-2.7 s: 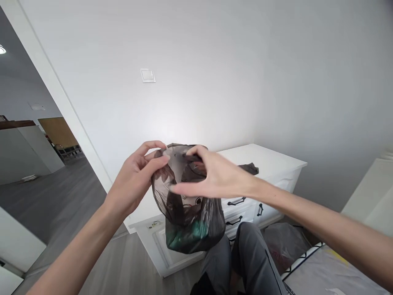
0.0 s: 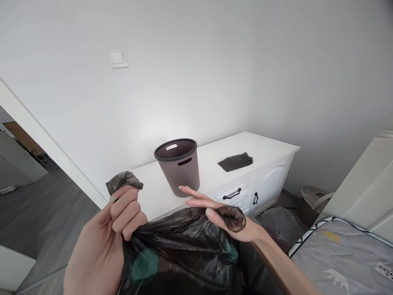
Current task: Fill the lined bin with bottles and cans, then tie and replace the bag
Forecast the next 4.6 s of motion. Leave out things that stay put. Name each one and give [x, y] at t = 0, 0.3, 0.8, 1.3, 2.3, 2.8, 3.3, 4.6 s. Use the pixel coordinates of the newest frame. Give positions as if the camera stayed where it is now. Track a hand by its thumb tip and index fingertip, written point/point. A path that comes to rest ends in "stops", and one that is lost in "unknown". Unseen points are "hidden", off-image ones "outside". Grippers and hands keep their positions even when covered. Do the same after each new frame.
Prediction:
black trash bag filled with bottles and cans: [181, 256] [188, 252] [191, 235] [202, 226] [203, 213] [193, 211] [199, 211] [213, 205]
left hand: [130, 199]/[110, 205] [148, 195]/[147, 207] [197, 204]/[190, 206] [210, 214]/[198, 200] [184, 177]/[188, 183] [187, 193]/[192, 173] [196, 211]/[170, 181] [206, 197]/[208, 202]
right hand: [205, 231]/[186, 205] [219, 174]/[214, 203] [193, 216]/[190, 218] [203, 208]/[198, 204] [205, 171]/[199, 179] [187, 209]/[187, 202] unknown

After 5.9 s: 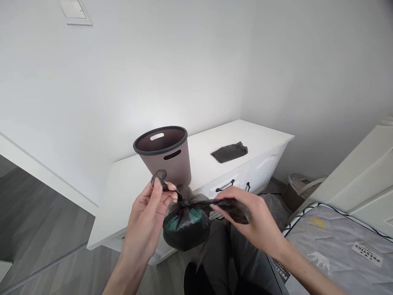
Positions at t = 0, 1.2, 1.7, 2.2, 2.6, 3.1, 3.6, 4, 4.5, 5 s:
black trash bag filled with bottles and cans: [187, 223] [213, 122] [210, 130] [210, 136] stops
empty black bin liner: [229, 152] [229, 152] [229, 152] [229, 152] [228, 153] [223, 157] [214, 165] [198, 171] [188, 182] [158, 195]
left hand: [161, 179]/[167, 187] [146, 178]/[148, 185] [149, 180]/[149, 188] [148, 180]/[149, 188] [147, 182]/[148, 190] [147, 183]/[148, 190] [146, 186]/[148, 191] [133, 188]/[137, 190] [165, 189]/[162, 195] [140, 189]/[141, 194]
right hand: [219, 211]/[214, 202] [223, 102]/[225, 106] [206, 135]/[205, 134] [198, 149]/[198, 144] [208, 164]/[213, 157] [207, 172]/[212, 165] [207, 177]/[208, 168] [205, 155]/[204, 152] [197, 158]/[195, 155] [182, 183]/[164, 173]

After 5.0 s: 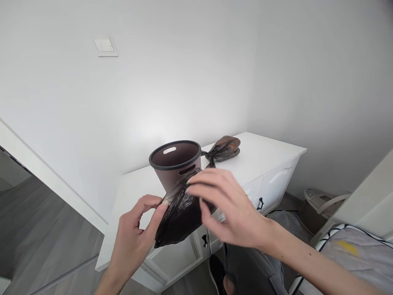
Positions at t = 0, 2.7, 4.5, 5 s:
empty black bin liner: [183, 211] [143, 170] [166, 143] [174, 156]
right hand: [208, 199]/[191, 189] [156, 118]/[157, 125] unknown

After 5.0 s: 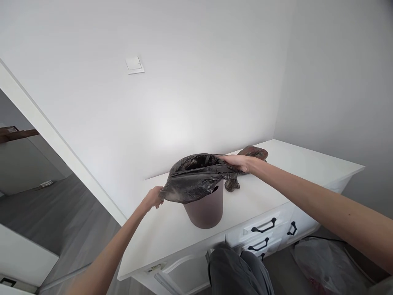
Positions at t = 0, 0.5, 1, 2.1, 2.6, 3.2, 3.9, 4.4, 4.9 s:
mauve plastic waste bin: [202, 197] [202, 197] [202, 197] [202, 197] [202, 197] [202, 197] [236, 189] [290, 172] [291, 167]
empty black bin liner: [196, 176] [196, 177] [198, 177] [204, 188] [205, 188] [205, 188] [236, 177] [293, 163] [295, 156]
right hand: [210, 159]/[211, 166] [212, 158]/[214, 167] [232, 185]/[231, 181] [191, 188]/[181, 175] [194, 187]/[189, 178] [187, 182]/[189, 181] [242, 193]/[255, 189] [282, 159]/[289, 163] [262, 174]/[257, 158]

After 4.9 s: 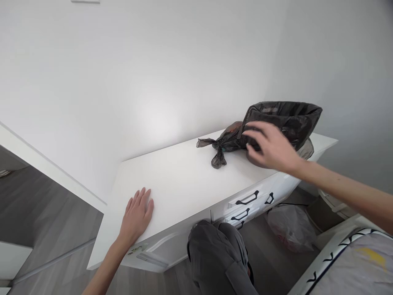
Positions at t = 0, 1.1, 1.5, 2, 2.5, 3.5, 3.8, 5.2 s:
black trash bag filled with bottles and cans: [231, 138] [231, 138] [231, 138] [231, 138] [231, 138] [216, 132] [211, 132] [178, 136]
left hand: [151, 203]/[150, 191] [168, 164]/[163, 159] [169, 165]/[164, 160] [169, 165]/[164, 160] [169, 165]/[165, 160] [168, 165]/[164, 160] [168, 165]/[165, 161] [185, 168]/[186, 163]
right hand: [248, 148]/[244, 131] [179, 163]/[180, 157] [180, 162]/[181, 157] unknown

